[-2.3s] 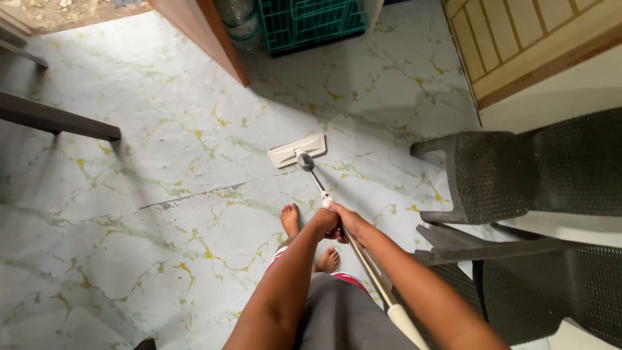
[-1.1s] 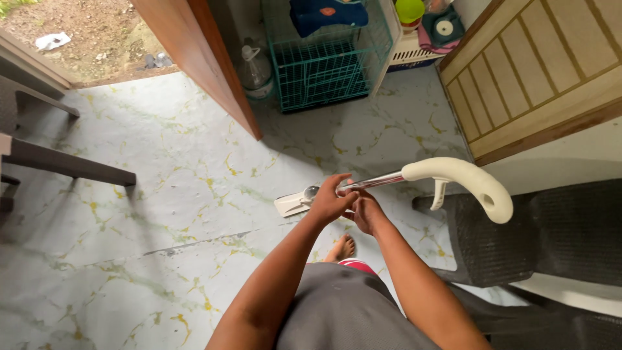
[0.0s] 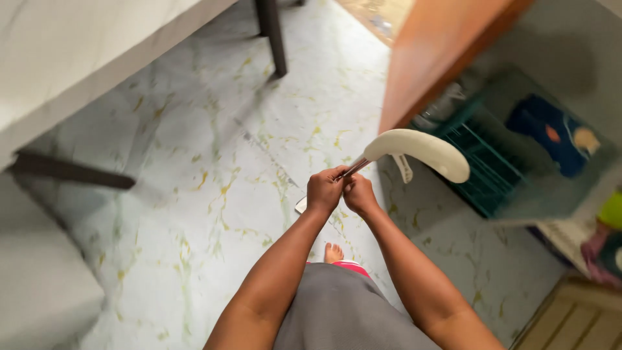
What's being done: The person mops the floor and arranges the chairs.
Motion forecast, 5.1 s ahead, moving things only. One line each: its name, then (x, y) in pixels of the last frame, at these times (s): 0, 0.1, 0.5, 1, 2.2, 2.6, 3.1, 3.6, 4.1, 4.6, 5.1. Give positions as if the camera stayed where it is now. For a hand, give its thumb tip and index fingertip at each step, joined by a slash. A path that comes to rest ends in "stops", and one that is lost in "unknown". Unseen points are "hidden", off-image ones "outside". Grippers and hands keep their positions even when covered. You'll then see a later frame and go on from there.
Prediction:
white spray mop: (338, 178) (328, 176) (262, 191) (191, 222) (108, 301) (92, 328) outside outside outside outside outside
left hand: (350, 177)/(349, 167) (336, 175)/(332, 166) (237, 207)/(227, 203) (114, 268)/(112, 266) outside outside outside outside outside outside outside
right hand: (348, 182)/(342, 180) (332, 181)/(331, 181) (249, 207)/(246, 204) (162, 252)/(159, 251) outside outside outside outside outside outside outside

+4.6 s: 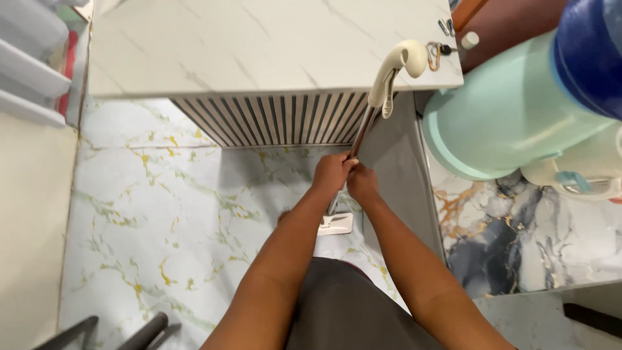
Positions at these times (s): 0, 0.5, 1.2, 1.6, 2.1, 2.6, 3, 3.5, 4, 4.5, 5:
white spray mop: (351, 158) (348, 147) (337, 168) (338, 168) (337, 175) stops
left hand: (357, 157)/(353, 153) (347, 133)/(344, 132) (343, 182)/(328, 169) (332, 228)/(324, 210) (260, 313)/(272, 292) outside outside outside outside outside outside
right hand: (351, 168)/(351, 168) (341, 146)/(346, 141) (341, 223)/(359, 223) (334, 266)/(335, 271) (231, 340)/(231, 343) outside outside outside outside outside outside

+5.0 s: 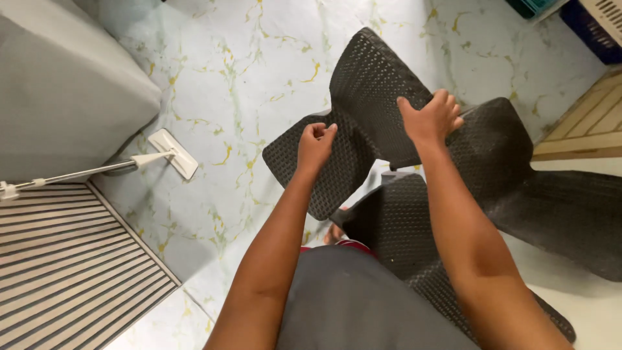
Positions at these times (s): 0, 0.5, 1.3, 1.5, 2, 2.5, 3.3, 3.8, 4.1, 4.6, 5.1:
black woven plastic chair: (350, 131) (292, 140) (262, 152) (259, 150) (252, 136) (246, 134) (194, 57) (171, 37) (164, 28) (130, 3) outside
left hand: (334, 127)/(324, 129) (228, 114)/(182, 94) (183, 169)/(148, 172) (182, 159)/(147, 162) (175, 114)/(138, 116) (155, 92)/(118, 95) outside outside outside outside outside
right hand: (400, 101)/(433, 96) (271, 119)/(294, 108) (210, 159)/(222, 138) (210, 148)/(224, 128) (206, 105)/(212, 83) (181, 79)/(182, 57) outside outside outside outside outside

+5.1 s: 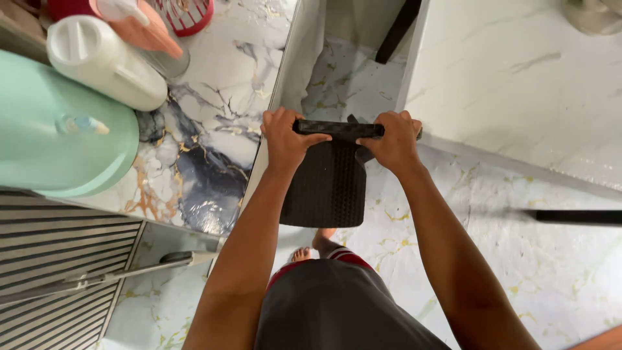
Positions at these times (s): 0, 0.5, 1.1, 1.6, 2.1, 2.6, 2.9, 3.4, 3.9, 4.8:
black woven plastic chair: (328, 160) (344, 98) (353, 74) (353, 69) (350, 70) (350, 36) (352, 0) outside outside outside
left hand: (331, 139)/(300, 124) (349, 64)/(317, 49) (361, 41)/(330, 34) (365, 35)/(334, 29) (367, 24)/(338, 17) outside outside outside outside outside
right hand: (359, 144)/(375, 132) (373, 73)/(389, 61) (379, 55)/(395, 44) (382, 51)/(398, 43) (384, 41)/(398, 31) outside outside outside outside outside

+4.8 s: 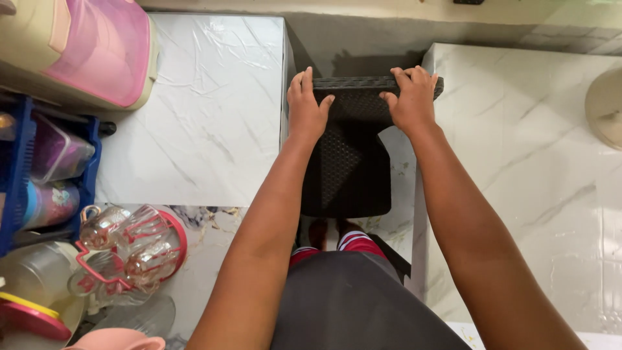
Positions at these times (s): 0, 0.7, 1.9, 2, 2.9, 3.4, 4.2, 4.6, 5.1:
black woven plastic chair: (350, 136) (354, 84) (342, 114) stops
left hand: (332, 99)/(312, 69) (334, 35)/(307, 9) (311, 182)/(301, 158) (314, 198)/(303, 176) (341, 331)/(326, 311) outside outside outside outside
right hand: (382, 96)/(392, 71) (376, 45)/(390, 6) (344, 166)/(361, 132) (342, 184)/(359, 150) (373, 319)/(384, 284) outside/(385, 334) outside outside outside

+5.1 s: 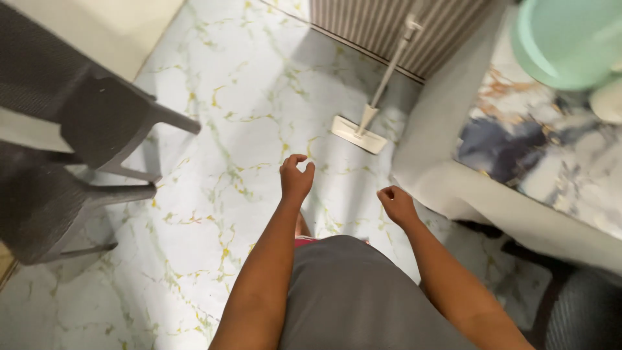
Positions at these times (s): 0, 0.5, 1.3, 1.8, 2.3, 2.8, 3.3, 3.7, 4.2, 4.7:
black woven plastic chair: (87, 102) (87, 102) (87, 102) (87, 102) (87, 102) (87, 102) (95, 108) (100, 112) (110, 117) (121, 134)
left hand: (311, 166)/(306, 159) (200, 134)/(193, 133) (143, 71)/(139, 79) (97, 58)/(100, 71) (1, 22)/(10, 39) outside outside outside outside outside
right hand: (379, 193)/(383, 194) (278, 133)/(282, 137) (207, 56)/(218, 63) (149, 30)/(160, 39) (89, 14)/(105, 24) outside outside outside outside outside

